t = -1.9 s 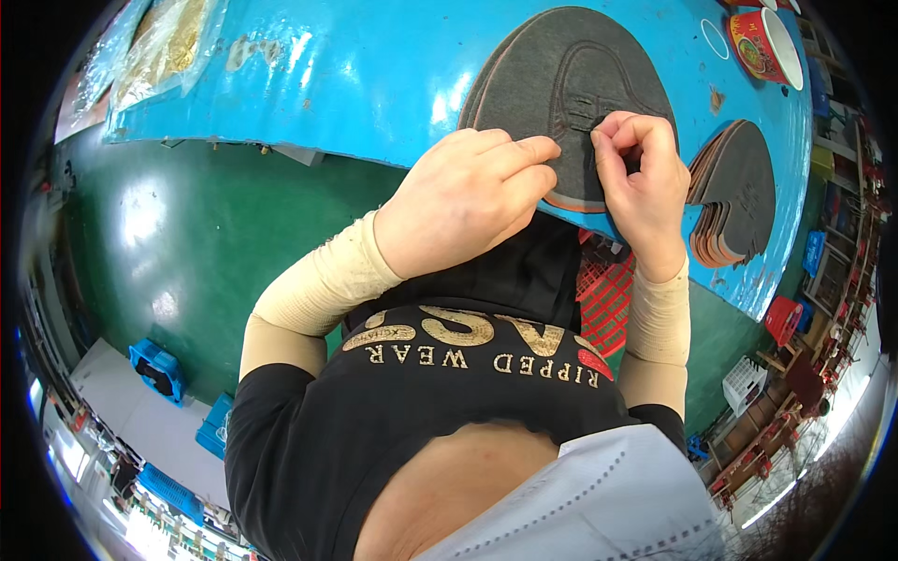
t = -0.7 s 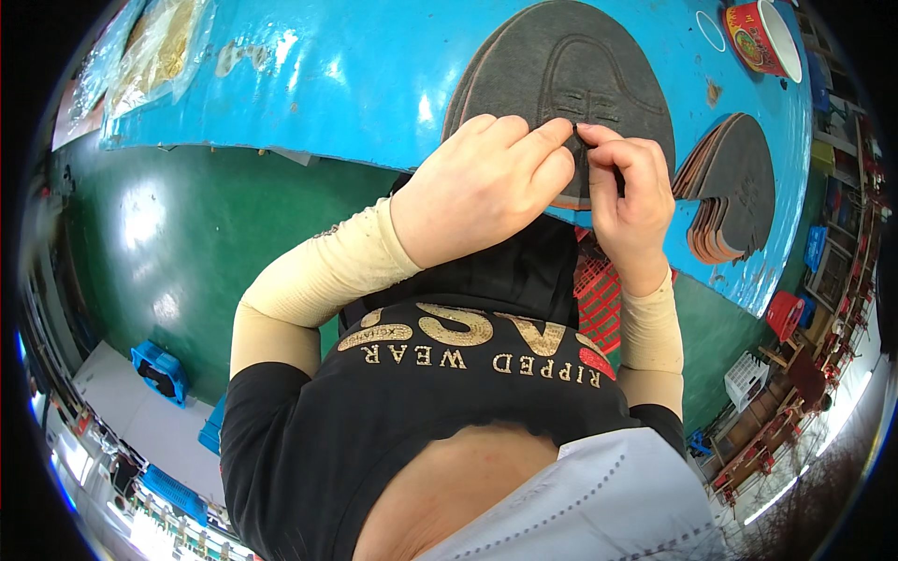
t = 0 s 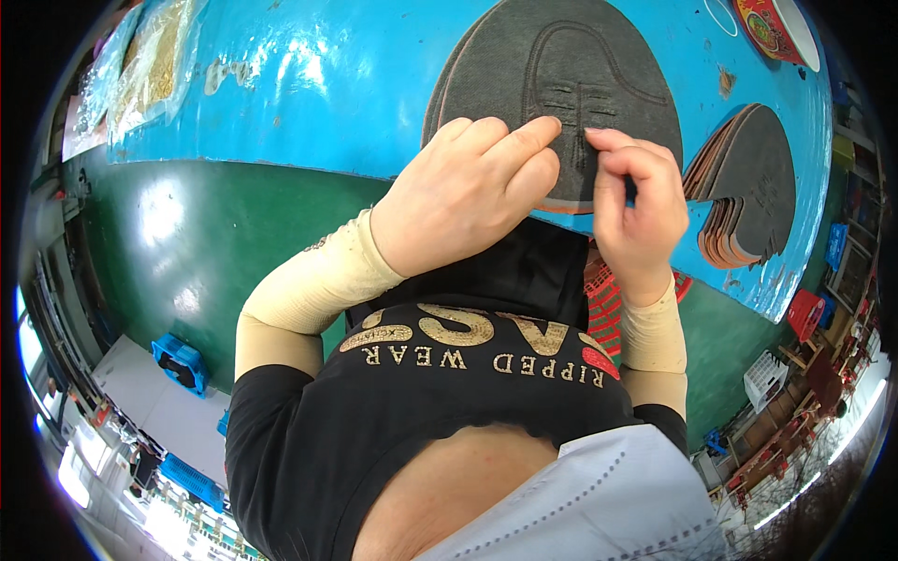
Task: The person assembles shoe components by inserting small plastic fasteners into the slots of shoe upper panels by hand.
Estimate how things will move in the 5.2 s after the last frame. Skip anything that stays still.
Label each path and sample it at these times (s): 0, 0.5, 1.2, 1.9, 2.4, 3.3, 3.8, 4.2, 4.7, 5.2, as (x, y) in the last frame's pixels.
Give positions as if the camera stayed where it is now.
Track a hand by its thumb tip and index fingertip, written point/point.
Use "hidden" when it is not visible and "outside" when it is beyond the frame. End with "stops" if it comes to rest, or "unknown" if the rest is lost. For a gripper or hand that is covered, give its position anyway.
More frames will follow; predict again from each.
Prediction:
dark grey shoe upper panel: (564, 87) (564, 87) (564, 87) (564, 87) (564, 87) (578, 80) (570, 72) (557, 67) (747, 149) (760, 155)
left hand: (508, 179)/(533, 168) (520, 178)/(536, 164) (521, 177)/(540, 168) (510, 185)/(527, 180) (514, 185)/(532, 179) (512, 176)/(531, 167) (458, 71)/(485, 42) (438, 58)/(462, 42) (431, 48)/(462, 32) (451, 83)/(475, 42)
right hand: (607, 159)/(616, 154) (590, 158)/(587, 147) (634, 116)/(627, 98) (640, 86)/(630, 76) (587, 122)/(575, 108) (691, 91)/(703, 81) (636, 95)/(675, 89) (633, 119)/(655, 127) (792, 190)/(797, 192) (798, 195)/(802, 193)

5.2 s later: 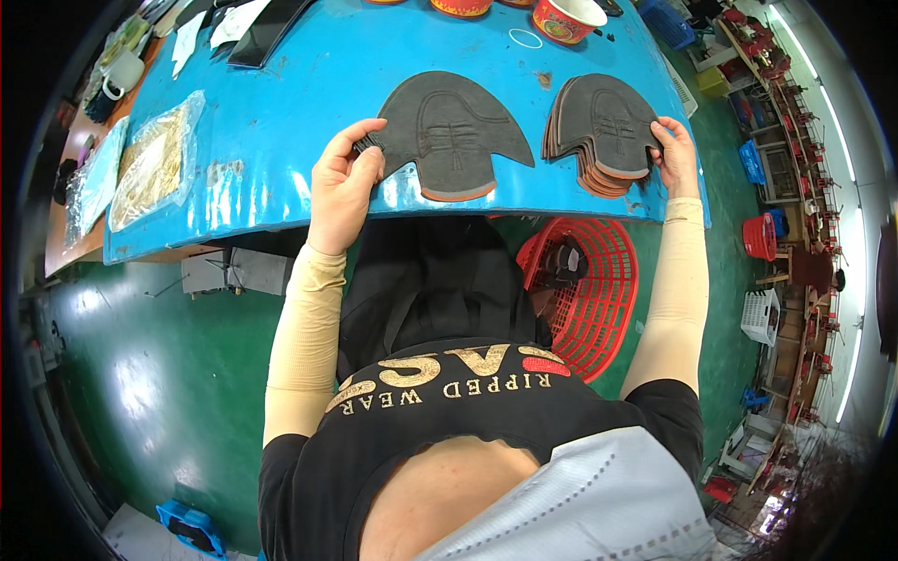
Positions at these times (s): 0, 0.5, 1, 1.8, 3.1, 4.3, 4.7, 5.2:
bunch of small dark fasteners: (363, 144) (444, 180) (432, 183) (428, 212) hidden (445, 210) (435, 229) (443, 233)
left hand: (376, 149)/(383, 122) (451, 191)/(453, 166) (443, 195)/(441, 170) (433, 216)/(438, 197) (459, 183)/(463, 169) (464, 215)/(469, 193) (450, 235)/(455, 208) (452, 243)/(459, 217)
right hand: (652, 121)/(656, 119) (501, 180)/(502, 165) (456, 193)/(466, 179) (469, 212)/(486, 195) (486, 145)/(494, 135) (476, 211)/(490, 190) (461, 233)/(473, 217) (469, 227)/(486, 218)

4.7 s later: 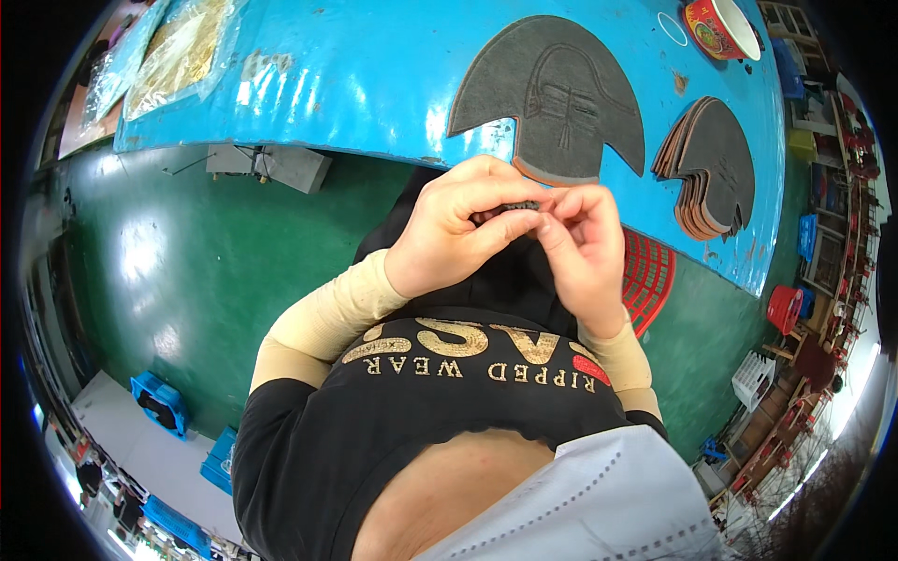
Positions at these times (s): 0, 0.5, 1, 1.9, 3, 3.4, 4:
left hand: (529, 220)/(548, 194) (530, 232)/(552, 210) (516, 164)/(532, 139) (532, 149)/(557, 125) (523, 200)/(538, 175) (526, 183)/(542, 164) (526, 186)/(544, 167)
right hand: (542, 222)/(562, 211) (556, 222)/(577, 217) (577, 108)/(596, 103) (585, 131)/(586, 120) (567, 185)/(586, 171) (583, 143)/(593, 130) (581, 147)/(587, 133)

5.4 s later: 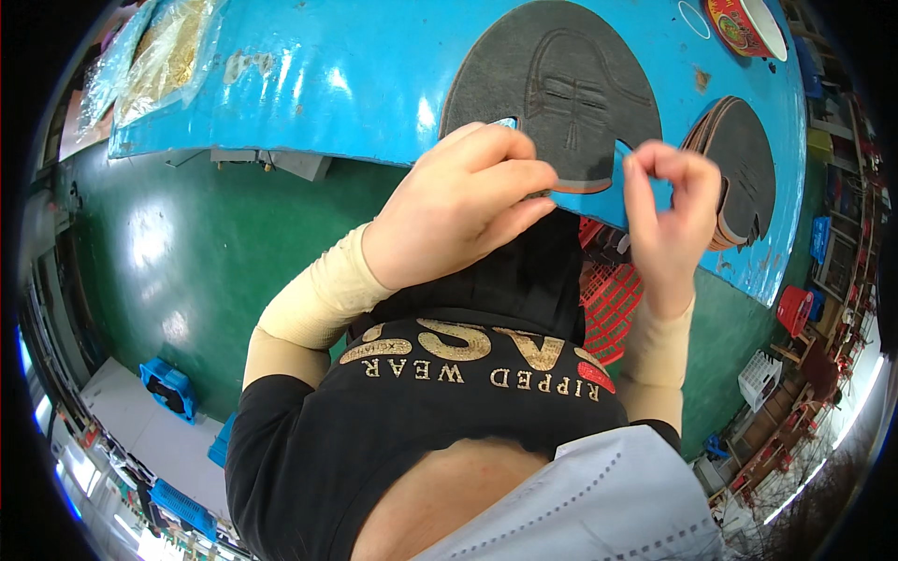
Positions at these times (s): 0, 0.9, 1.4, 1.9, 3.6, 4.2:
left hand: (530, 207)/(545, 184) (565, 186)/(579, 162) (563, 171)/(578, 151) (550, 193)/(567, 169) (525, 163)/(551, 140) (534, 170)/(551, 141)
right hand: (622, 165)/(653, 166) (635, 139)/(640, 135) (613, 151)/(617, 143) (562, 191)/(585, 182) (581, 124)/(588, 115) (581, 152)/(578, 139)

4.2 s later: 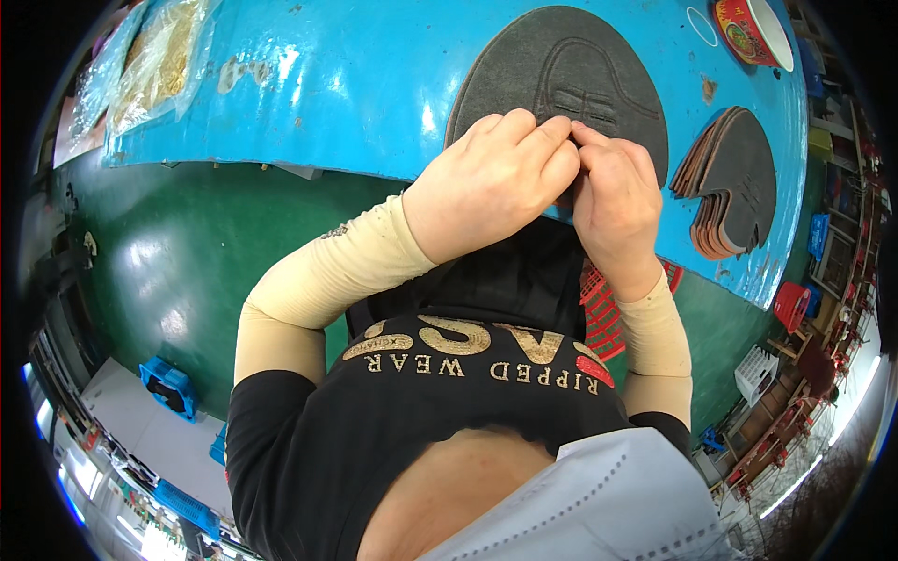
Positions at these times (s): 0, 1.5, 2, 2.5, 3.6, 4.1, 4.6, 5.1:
bunch of small dark fasteners: hidden (568, 180) (561, 203) (562, 225) hidden (600, 151) (556, 231) (549, 225)
left hand: (538, 181)/(556, 153) (557, 202)/(573, 168) (546, 217)/(557, 194) (547, 239)/(558, 222) (573, 162)/(585, 141) (579, 173)/(591, 151) (540, 246)/(549, 227) (535, 244)/(537, 227)
right hand: (585, 162)/(583, 151) (583, 198)/(613, 185) (561, 212)/(593, 220) (582, 234)/(599, 213) (619, 125)/(617, 113) (639, 165)/(663, 155) (560, 247)/(589, 241) (546, 241)/(574, 218)

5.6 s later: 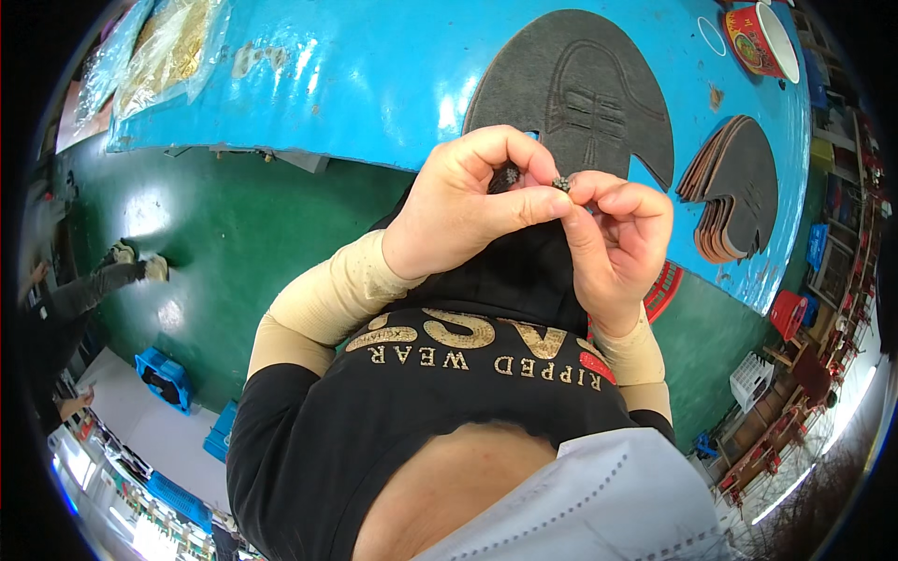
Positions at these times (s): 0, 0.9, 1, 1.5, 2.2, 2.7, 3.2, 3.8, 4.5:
dark grey shoe upper panel: (579, 95) (579, 95) (579, 95) (579, 95) (579, 95) (579, 95) (591, 97) (597, 91) (744, 159)
bunch of small dark fasteners: (560, 184) (561, 201) (560, 201) (559, 163) hidden hidden hidden hidden hidden
left hand: (554, 210)/(546, 182) (553, 216)/(555, 204) (547, 216)/(554, 206) (542, 173)/(557, 154) (555, 149)/(573, 132) (555, 143)/(575, 126) (552, 71)/(559, 57) (533, 32)/(526, 26) (521, 25)/(518, 13)
right hand: (564, 214)/(608, 201) (580, 213)/(612, 194) (583, 214)/(611, 195) (619, 109)/(640, 108) (604, 105)/(612, 106) (617, 132)/(614, 126) (652, 115)/(668, 118) (648, 145)/(672, 138) (774, 201)/(779, 193)

